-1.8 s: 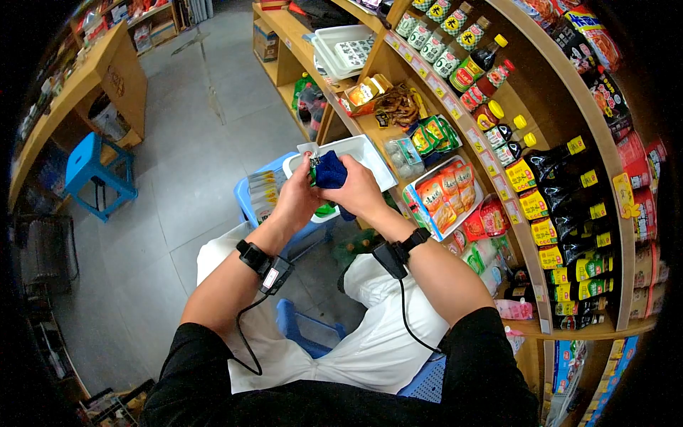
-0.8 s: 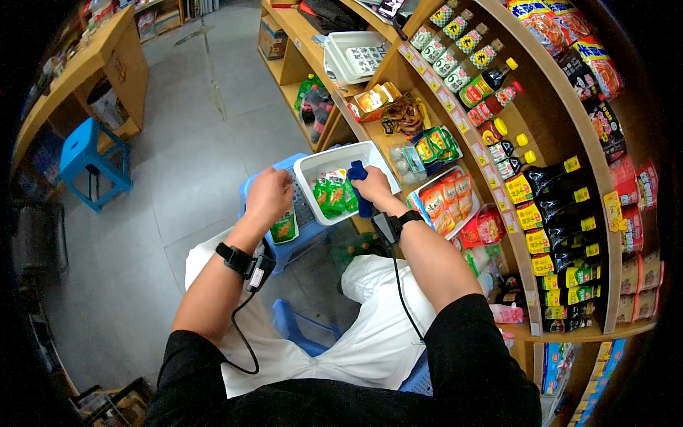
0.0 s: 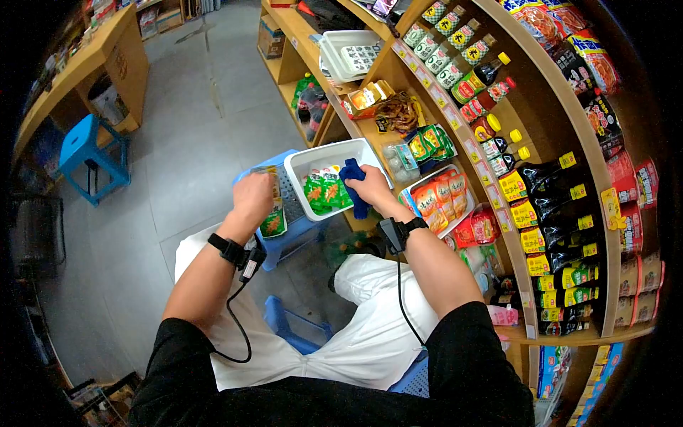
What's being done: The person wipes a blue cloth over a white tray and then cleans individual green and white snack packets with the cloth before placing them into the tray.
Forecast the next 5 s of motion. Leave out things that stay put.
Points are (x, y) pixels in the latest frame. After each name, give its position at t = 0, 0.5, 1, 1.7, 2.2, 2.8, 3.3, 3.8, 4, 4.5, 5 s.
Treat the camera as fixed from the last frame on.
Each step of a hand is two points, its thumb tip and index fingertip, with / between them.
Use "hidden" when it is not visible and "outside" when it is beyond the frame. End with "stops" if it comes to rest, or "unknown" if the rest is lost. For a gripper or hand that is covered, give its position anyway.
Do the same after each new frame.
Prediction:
blue cloth: (352, 176) (354, 176) (341, 177) (360, 172) (360, 158) (346, 164) (346, 167) (334, 185) (335, 189) (338, 176) (328, 191)
green and white snack packet: (273, 216) (275, 207) (319, 191) (337, 185) (341, 185) (344, 202) (344, 198) (325, 164) (320, 162) (326, 177) (310, 157)
left hand: (266, 188)/(267, 187) (269, 171)/(274, 166) (303, 153)/(305, 149) (334, 169)/(338, 167) (338, 177)/(342, 163) (340, 187)/(344, 167) (336, 184)/(336, 159) (319, 167)/(322, 146) (311, 156)/(317, 145) (318, 164)/(327, 156) (305, 156)/(306, 144)
right hand: (346, 179)/(354, 176) (348, 178)/(356, 176) (336, 167)/(333, 165) (345, 171)/(346, 165) (354, 164)/(362, 156) (347, 173)/(351, 153) (353, 176)/(351, 154) (341, 192)/(333, 169) (341, 195)/(333, 172) (345, 183)/(342, 160) (340, 196)/(329, 172)

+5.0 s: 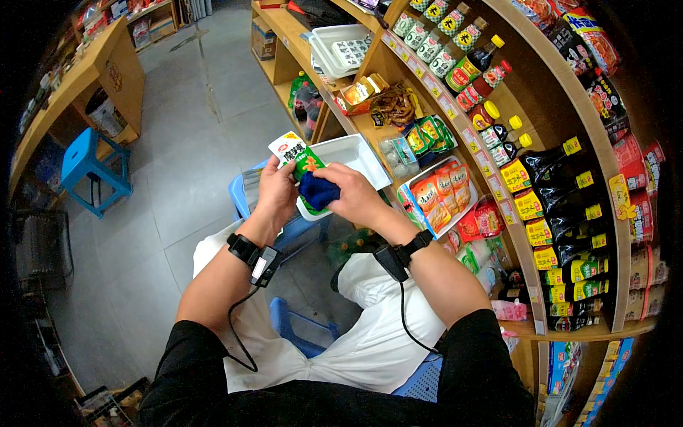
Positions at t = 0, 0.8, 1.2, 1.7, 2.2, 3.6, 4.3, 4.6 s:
blue cloth: (318, 191) (344, 176) (344, 163) (325, 181) (340, 163) (343, 163) (335, 170) (328, 171)
green and white snack packet: (297, 158) (309, 163) (317, 160) (309, 160) (313, 169) (333, 201) (315, 172) (309, 163)
left hand: (294, 157)/(295, 144) (296, 155)/(300, 144) (309, 157)/(308, 151) (306, 162)/(309, 150) (308, 171)/(308, 149) (329, 197)/(337, 178) (313, 174)/(313, 156) (306, 159)/(316, 157)
right hand: (331, 196)/(317, 172) (329, 175)/(332, 163) (335, 172)/(345, 159) (323, 193)/(323, 166) (339, 175)/(341, 155) (348, 170)/(350, 152) (329, 171)/(336, 162) (321, 183)/(332, 169)

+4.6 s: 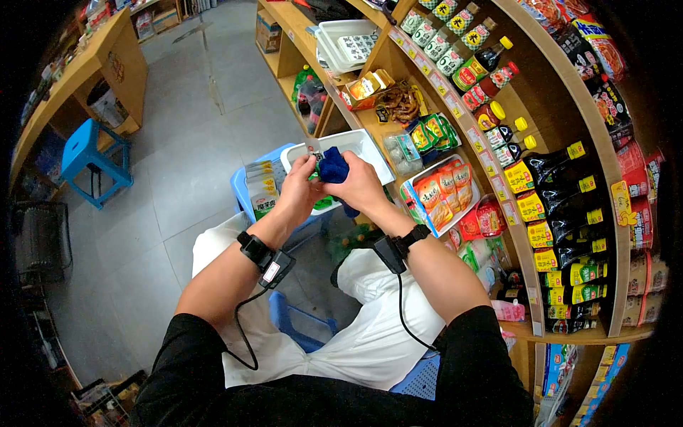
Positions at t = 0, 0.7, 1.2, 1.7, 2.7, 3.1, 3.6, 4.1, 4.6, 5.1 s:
blue cloth: (333, 167) (343, 168) (346, 170) (349, 172) (354, 173) (344, 176) (341, 178) (357, 165) (340, 158) (346, 152)
green and white snack packet: (315, 158) (324, 172) (328, 184) (328, 184) (328, 184) (328, 184) hidden hidden hidden hidden
green and white snack packet: (264, 203) (264, 203) (264, 203) (264, 203) (271, 210) (294, 186) (312, 188) (328, 176) (330, 190) (338, 196)
left hand: (311, 154)/(321, 152) (266, 153)/(267, 145) (261, 180)/(259, 176) (259, 195)/(257, 192) (272, 183)/(267, 182) (278, 149)/(277, 155) (306, 146)/(308, 156) (326, 169)/(332, 159) (330, 175)/(335, 163) (339, 190)/(342, 168)
right hand: (326, 178)/(337, 164) (332, 168)/(338, 163) (337, 164)/(342, 165) (340, 164)/(347, 163) (345, 167)/(355, 168) (338, 162)/(338, 166) (326, 179)/(326, 168) (345, 164)/(348, 157) (338, 171)/(343, 151) (351, 162)/(354, 144)

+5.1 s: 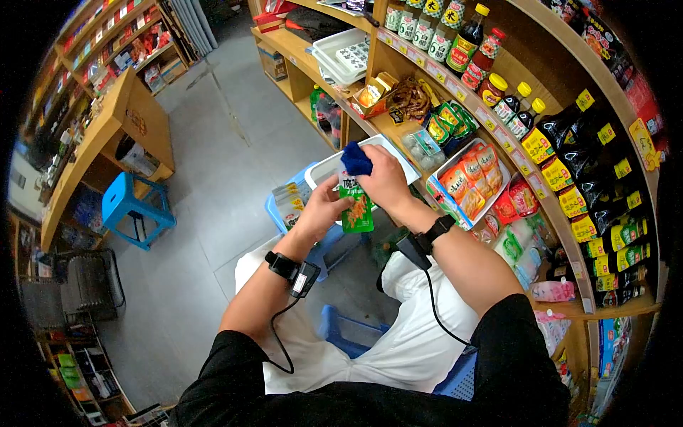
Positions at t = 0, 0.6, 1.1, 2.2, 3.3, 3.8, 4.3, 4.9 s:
blue cloth: (356, 160) (338, 186) (340, 189) (345, 184) (363, 167) (346, 180) (345, 188) (345, 180)
green and white snack packet: (354, 203) (345, 206) (328, 169) (316, 177) (336, 166) (325, 166) (324, 164) (353, 212)
left hand: (356, 197)/(356, 176) (329, 184)/(339, 167) (322, 174)/(330, 167) (298, 170)/(306, 162) (324, 172)/(324, 166) (324, 171)/(332, 162) (326, 175)/(325, 157) (351, 193)/(351, 173)
right hand: (363, 168)/(362, 151) (346, 189)/(337, 171) (352, 192)/(346, 177) (354, 192)/(347, 175) (350, 178)/(366, 171) (340, 194)/(351, 177) (357, 190)/(344, 172) (352, 185)/(347, 167)

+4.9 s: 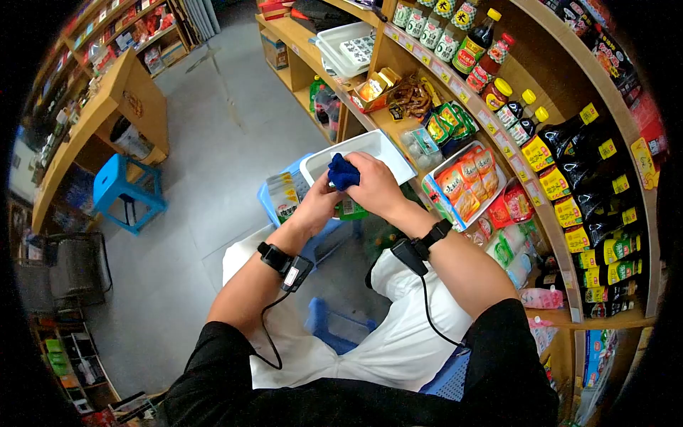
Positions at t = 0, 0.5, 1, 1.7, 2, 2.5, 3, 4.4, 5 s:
blue cloth: (343, 173) (366, 159) (351, 165) (347, 167) (363, 169) stops
green and white snack packet: (348, 206) (351, 196) (331, 178) (327, 173) (340, 171) (345, 184) stops
green and white snack packet: (286, 208) (286, 208) (286, 208) (286, 208) (286, 208) (286, 208) (286, 208) (286, 208) (291, 185)
left hand: (347, 186)/(348, 166) (348, 196)/(348, 171) (331, 181)/(322, 154) (317, 159)/(316, 151) (310, 169)/(315, 163) (282, 172)/(285, 171) (279, 194)/(278, 192) (285, 200)/(284, 200) (281, 159)/(280, 168)
right hand: (348, 179)/(345, 160) (362, 164)/(371, 156) (345, 171)/(353, 163) (343, 177)/(350, 169) (353, 168)/(359, 163) (357, 174)/(366, 169) (358, 173)/(363, 170) (358, 176)/(366, 174) (354, 171)/(361, 168)

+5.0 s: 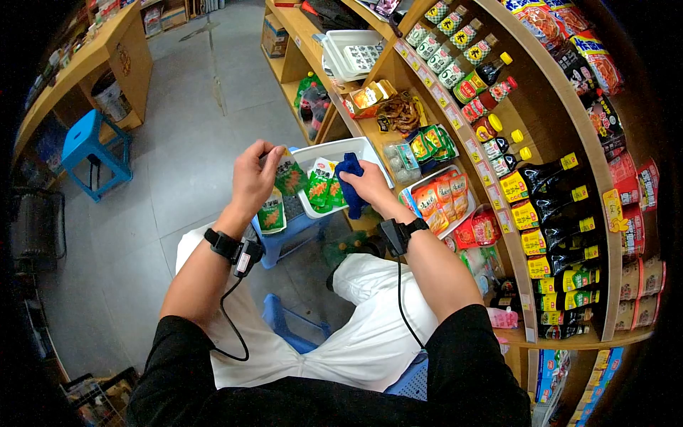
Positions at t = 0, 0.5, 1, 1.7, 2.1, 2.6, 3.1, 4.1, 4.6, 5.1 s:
blue cloth: (349, 176) (340, 170) (353, 175) (348, 162) (333, 170) (356, 160) (330, 177) (344, 164) (324, 183) (337, 171)
green and white snack packet: (288, 174) (328, 190) (331, 177) (333, 181) (336, 209) (338, 193) (328, 200) (330, 180) (310, 154) (309, 158)
left hand: (279, 145)/(275, 155) (312, 145)/(312, 156) (309, 144)/(316, 150) (332, 176)/(336, 160) (335, 188)/(341, 171) (337, 192)/(342, 165) (318, 183)/(328, 157) (319, 163)/(328, 159) (304, 151)/(310, 144) (294, 150)/(301, 142)
right hand: (342, 172)/(347, 171) (329, 174)/(324, 178) (338, 176)/(336, 170) (342, 166)/(349, 156) (337, 178)/(334, 155) (351, 168)/(356, 155) (336, 185)/(329, 163) (343, 173)/(346, 159) (329, 190)/(325, 168) (338, 181)/(338, 160)

